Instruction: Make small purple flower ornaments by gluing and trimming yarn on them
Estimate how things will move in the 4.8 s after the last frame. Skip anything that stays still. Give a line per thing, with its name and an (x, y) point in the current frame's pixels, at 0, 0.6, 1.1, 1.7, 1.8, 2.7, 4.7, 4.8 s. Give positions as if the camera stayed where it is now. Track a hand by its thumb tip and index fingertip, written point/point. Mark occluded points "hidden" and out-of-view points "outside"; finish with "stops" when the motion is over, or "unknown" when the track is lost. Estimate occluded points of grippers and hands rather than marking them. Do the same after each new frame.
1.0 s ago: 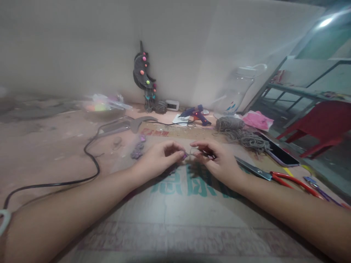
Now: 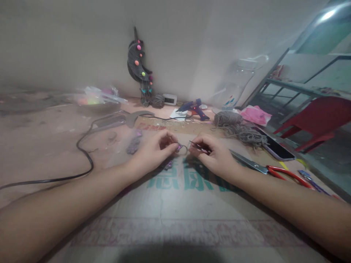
purple bead on a gray yarn strand: (178, 148) (180, 148) hidden hidden hidden hidden (209, 121) (208, 121)
small thread snips: (200, 148) (198, 148) (195, 149) (203, 143) (202, 143) (197, 147) (226, 120) (225, 120)
left hand: (180, 145)/(176, 145) (180, 146)/(183, 147) (184, 150)/(184, 145) (178, 141)/(177, 149) (177, 142)/(177, 151) (183, 153)/(183, 161) unknown
right hand: (190, 149)/(193, 151) (193, 151)/(188, 156) (190, 154)/(191, 161) (192, 146)/(191, 144) (191, 145)/(187, 143) (185, 154)/(186, 155) (210, 123)/(216, 128) (210, 123)/(213, 128)

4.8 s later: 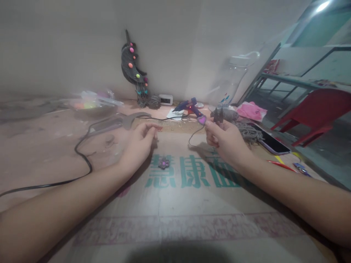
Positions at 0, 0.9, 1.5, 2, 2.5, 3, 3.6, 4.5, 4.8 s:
purple bead on a gray yarn strand: (202, 120) (169, 132) (169, 131) (172, 134) (169, 131) (158, 126) (160, 126) (162, 129) (167, 133)
small thread snips: (218, 118) (199, 129) (193, 145) (189, 145) (188, 155) (198, 133) (188, 147) (204, 155) (199, 129)
right hand: (204, 122)/(207, 126) (197, 132)/(192, 136) (191, 149)/(187, 150) (186, 148)/(183, 153) (187, 159)/(182, 158) (195, 133)/(195, 147) (187, 150)/(179, 151) (199, 156)/(209, 170) (196, 132)/(191, 144)

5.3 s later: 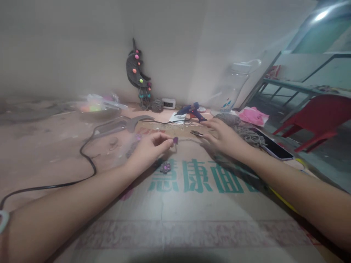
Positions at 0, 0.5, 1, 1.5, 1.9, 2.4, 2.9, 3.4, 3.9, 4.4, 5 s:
purple bead on a gray yarn strand: (175, 140) (181, 147) (180, 146) (177, 142) (178, 143) (180, 147) (181, 149) stops
left hand: (175, 140)/(173, 144) (180, 147)/(178, 151) (181, 147)/(176, 153) (178, 143)/(173, 149) (179, 144)/(174, 149) (182, 148)/(177, 154) (182, 149)/(177, 156) stops
right hand: (204, 134)/(199, 125) (182, 155)/(180, 154) (182, 156)/(180, 147) (193, 146)/(187, 145) (192, 143)/(187, 150) (187, 149)/(186, 152) (186, 149)/(186, 151) (187, 149)/(188, 151) (185, 151)/(185, 150) (185, 150)/(184, 154) (184, 150)/(184, 154)

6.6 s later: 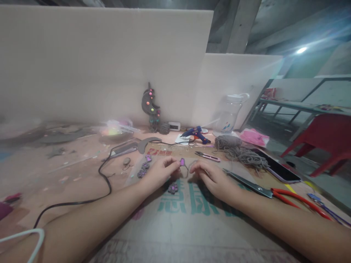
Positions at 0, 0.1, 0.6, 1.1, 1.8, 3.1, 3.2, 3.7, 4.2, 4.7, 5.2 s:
purple bead on a gray yarn strand: (182, 162) (182, 162) (189, 171) (188, 171) (178, 159) (189, 170) (188, 171) (184, 180) (180, 190) (178, 185) (181, 182)
left hand: (184, 162)/(179, 170) (184, 162)/(179, 170) (188, 170)/(185, 176) (187, 170)/(184, 174) (178, 160)/(175, 162) (179, 172)/(187, 161) (185, 176)/(192, 167) (188, 170)/(192, 173) (192, 179)/(188, 188) (191, 173)/(188, 180) (187, 166)/(185, 174)
right hand: (200, 170)/(192, 174) (198, 169)/(191, 171) (195, 165)/(190, 166) (192, 168)/(189, 172) (188, 198)/(181, 186) (192, 172)/(189, 175) (193, 172)/(188, 175) (194, 169)/(192, 168) (194, 169)/(191, 167) (205, 157)/(199, 150) (209, 151)/(205, 150)

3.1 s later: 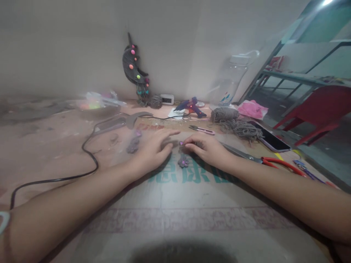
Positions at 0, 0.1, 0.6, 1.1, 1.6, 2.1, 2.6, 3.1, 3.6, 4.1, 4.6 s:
purple bead on a gray yarn strand: (182, 143) (181, 145) (177, 153) (172, 163) (170, 158) (173, 155) (169, 150) (172, 152) (171, 155) (171, 156) hidden
small thread snips: (202, 130) (202, 130) (202, 130) (202, 130) (199, 128) (203, 124) (190, 139) (186, 144) (185, 145) (186, 144) (196, 132)
left hand: (171, 146)/(180, 134) (177, 149)/(185, 140) (180, 143)/(185, 146) (184, 151)/(180, 160) (184, 146)/(181, 153) (179, 139)/(177, 147) (177, 138)/(180, 133) (178, 143)/(179, 131) (179, 145)/(180, 134) (176, 138)/(180, 134) (175, 149)/(179, 138)
right hand: (186, 145)/(182, 148) (186, 145)/(180, 148) (187, 141)/(184, 140) (187, 141)/(184, 140) (200, 131)/(193, 123) (204, 124)/(200, 123) (192, 140)/(185, 145) (187, 143)/(186, 155) (187, 147)/(186, 156) (187, 145)/(182, 148) (196, 135)/(190, 129)

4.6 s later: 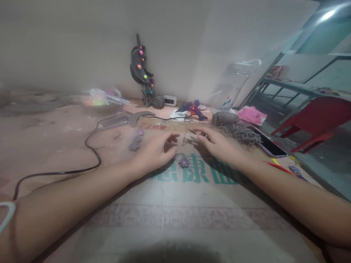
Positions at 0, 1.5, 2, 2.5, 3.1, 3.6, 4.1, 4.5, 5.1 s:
small thread snips: (197, 134) (188, 134) stops
gray yarn flower with purple center: (184, 163) (186, 147) (185, 146) (185, 144) (186, 143) (185, 146) (184, 149) (183, 151) (185, 145)
left hand: (177, 150)/(180, 138) (181, 156)/(178, 156) (183, 149)/(181, 154) (181, 145)/(178, 150) (182, 145)/(179, 150) (181, 148)/(178, 153) (181, 146)/(179, 149) stops
right hand: (198, 136)/(192, 131) (186, 148)/(187, 143) (186, 145)/(187, 140) (186, 144)/(184, 139) (188, 145)/(190, 142) (186, 148)/(186, 143) (185, 150)/(188, 145) (184, 152)/(185, 149) (185, 145)/(191, 144)

